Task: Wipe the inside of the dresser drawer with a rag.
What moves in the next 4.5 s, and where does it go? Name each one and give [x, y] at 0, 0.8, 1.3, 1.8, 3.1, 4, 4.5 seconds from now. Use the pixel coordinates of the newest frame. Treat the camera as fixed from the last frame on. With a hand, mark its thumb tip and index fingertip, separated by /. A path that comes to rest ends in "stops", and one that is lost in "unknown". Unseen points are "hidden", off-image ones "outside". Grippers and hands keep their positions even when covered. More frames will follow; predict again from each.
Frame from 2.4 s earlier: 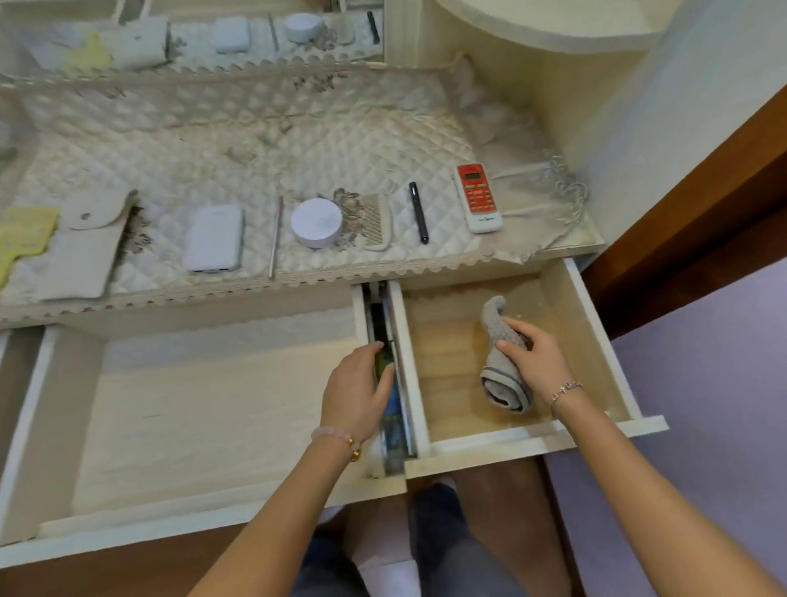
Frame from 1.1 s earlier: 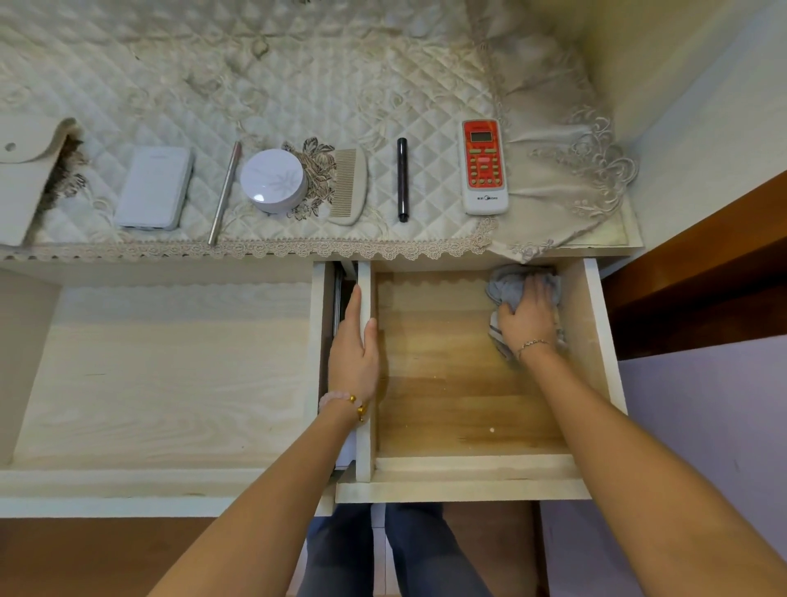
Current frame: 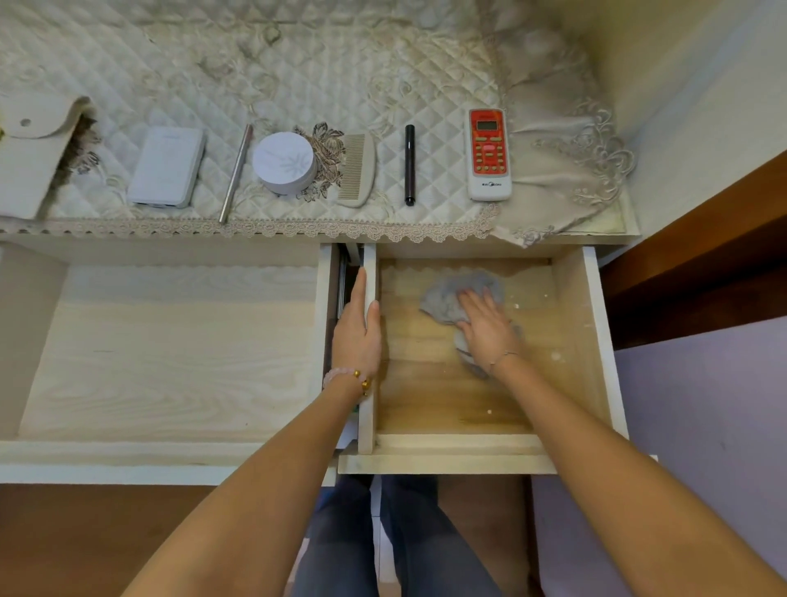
gray cleaning rag: [460, 308] [414, 351] [521, 366] [411, 387] [459, 329] [488, 342] [419, 353]
left hand: [374, 298]/[361, 266] [371, 301]/[361, 267] [372, 303]/[361, 271] [372, 302]/[362, 270] [370, 301]/[361, 269] [349, 312]/[348, 278] [201, 337]/[205, 278]
right hand: [460, 316]/[462, 286] [398, 369]/[389, 341] [527, 377]/[517, 340] [420, 406]/[387, 399] [447, 342]/[457, 310] [497, 322]/[505, 295] [426, 321]/[435, 280]

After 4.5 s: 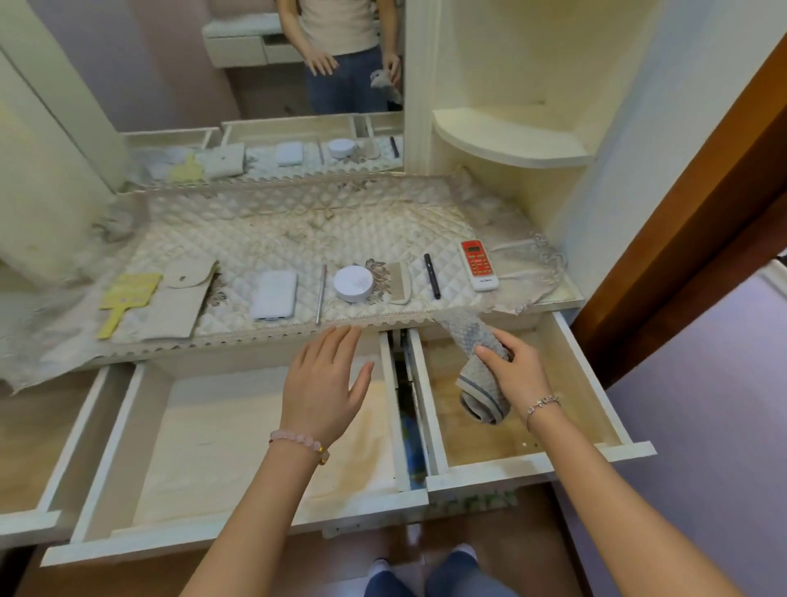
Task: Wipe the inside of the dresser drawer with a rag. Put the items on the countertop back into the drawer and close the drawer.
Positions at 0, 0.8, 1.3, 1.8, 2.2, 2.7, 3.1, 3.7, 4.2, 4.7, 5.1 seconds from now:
gray cleaning rag: [478, 368] [316, 474] outside hidden hidden hidden hidden hidden hidden hidden hidden
left hand: [369, 362]/[355, 337] outside unknown
right hand: [480, 346]/[478, 325] [296, 455]/[278, 444] outside unknown

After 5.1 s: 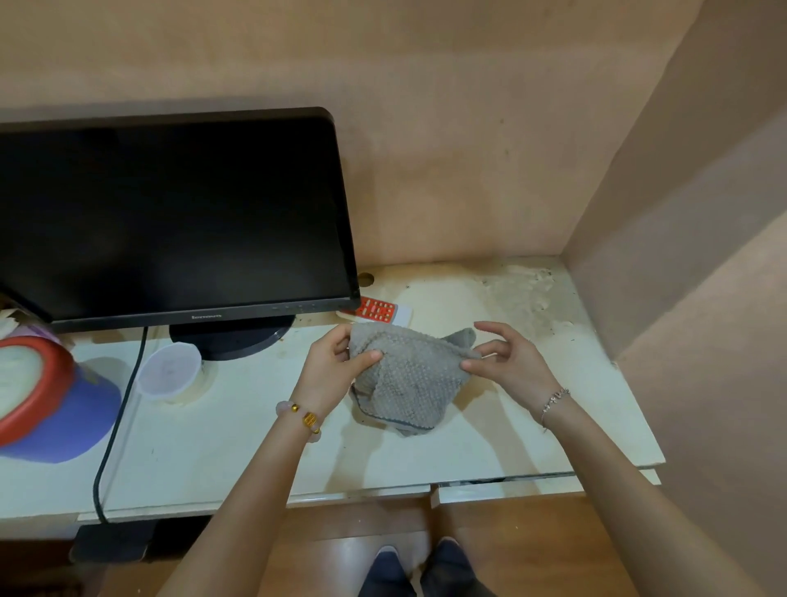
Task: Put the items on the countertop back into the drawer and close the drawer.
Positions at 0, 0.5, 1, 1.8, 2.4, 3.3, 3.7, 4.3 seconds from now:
gray cleaning rag: [409, 375] [423, 366] [438, 307] [422, 391] [426, 392] [422, 388] [434, 367] [435, 357]
left hand: [379, 347]/[375, 329] [373, 334]/[374, 331] [368, 266]/[371, 261] [333, 348]/[331, 352] [347, 385]/[336, 384] [368, 351]/[365, 335] [430, 342]/[444, 330] [401, 339]/[398, 339]
right hand: [459, 364]/[468, 328] [482, 337]/[484, 338] [490, 294]/[487, 285] [464, 351]/[460, 337] [503, 369]/[513, 379] [480, 354]/[475, 349] [439, 328]/[433, 324] [448, 336]/[439, 331]

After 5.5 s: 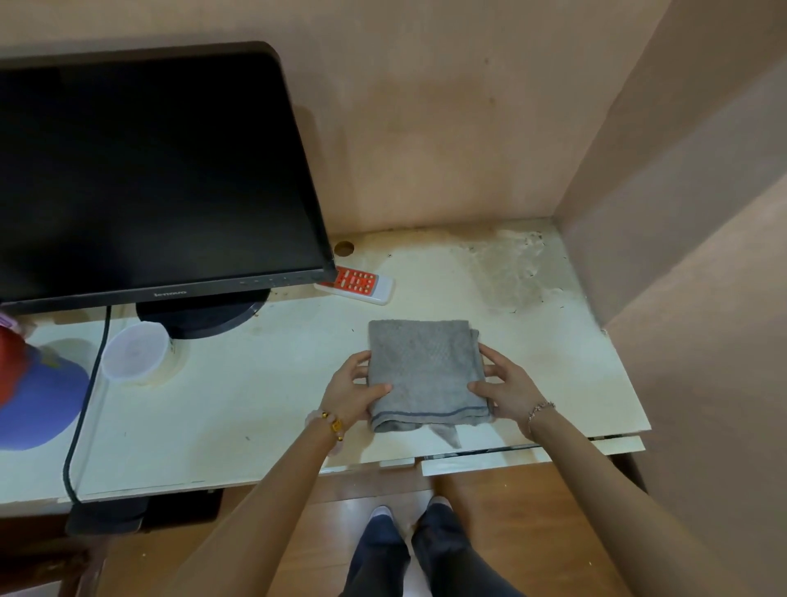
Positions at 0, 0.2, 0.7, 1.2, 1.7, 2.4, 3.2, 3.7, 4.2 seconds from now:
left hand: [390, 381]/[373, 352] [382, 369]/[360, 339] [440, 304]/[435, 266] [618, 378]/[638, 321] outside unknown
right hand: [468, 382]/[472, 340] [481, 371]/[496, 336] [595, 335]/[624, 292] outside unknown

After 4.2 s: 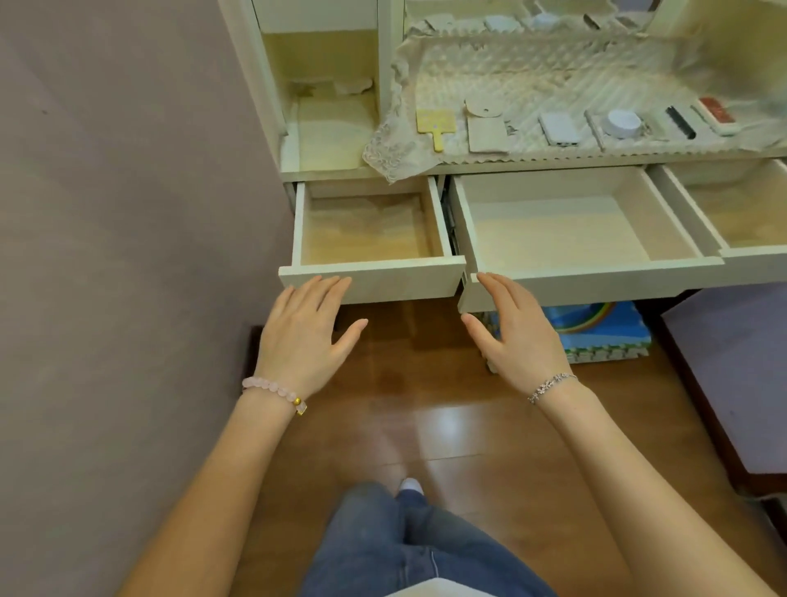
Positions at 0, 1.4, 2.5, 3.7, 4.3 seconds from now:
yellow hand mirror: [435, 126] [435, 126] [450, 111] [576, 106] [595, 109]
left hand: [361, 318]/[342, 285] [439, 144]/[427, 138] [456, 136]/[449, 138] [582, 137]/[579, 132] [608, 136]/[602, 133]
right hand: [464, 312]/[480, 269] [487, 145]/[496, 128] [526, 138]/[531, 121] [666, 146]/[673, 132] [653, 127]/[664, 124]

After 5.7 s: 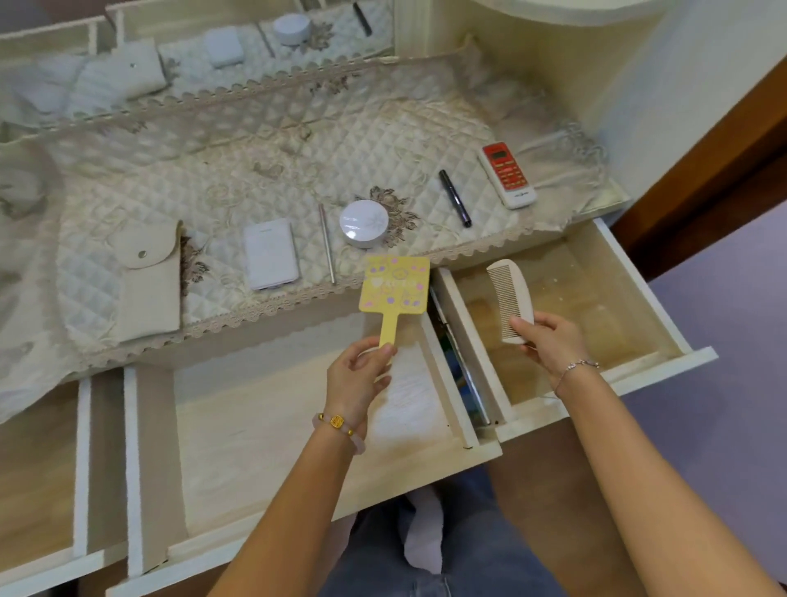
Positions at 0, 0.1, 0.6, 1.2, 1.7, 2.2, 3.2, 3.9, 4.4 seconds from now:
yellow hand mirror: [393, 293] [420, 298] [501, 303] [501, 309] [499, 314] [506, 310] stops
cream comb: [512, 299] [530, 301] [577, 304] [563, 306] stops
left hand: [389, 344]/[386, 338] [417, 348]/[414, 343] [530, 342]/[518, 341] [528, 343]/[518, 341] [523, 348]/[515, 347] [531, 334]/[516, 327] [479, 301]/[441, 284] [433, 247]/[399, 234] [423, 256]/[387, 241]
right hand: [510, 317]/[514, 314] [529, 319]/[533, 316] [586, 320]/[582, 318] [579, 324]/[574, 318] [568, 330]/[577, 322] [585, 309]/[588, 293] [587, 270]/[591, 231] [506, 192]/[521, 172] [509, 193]/[519, 187]

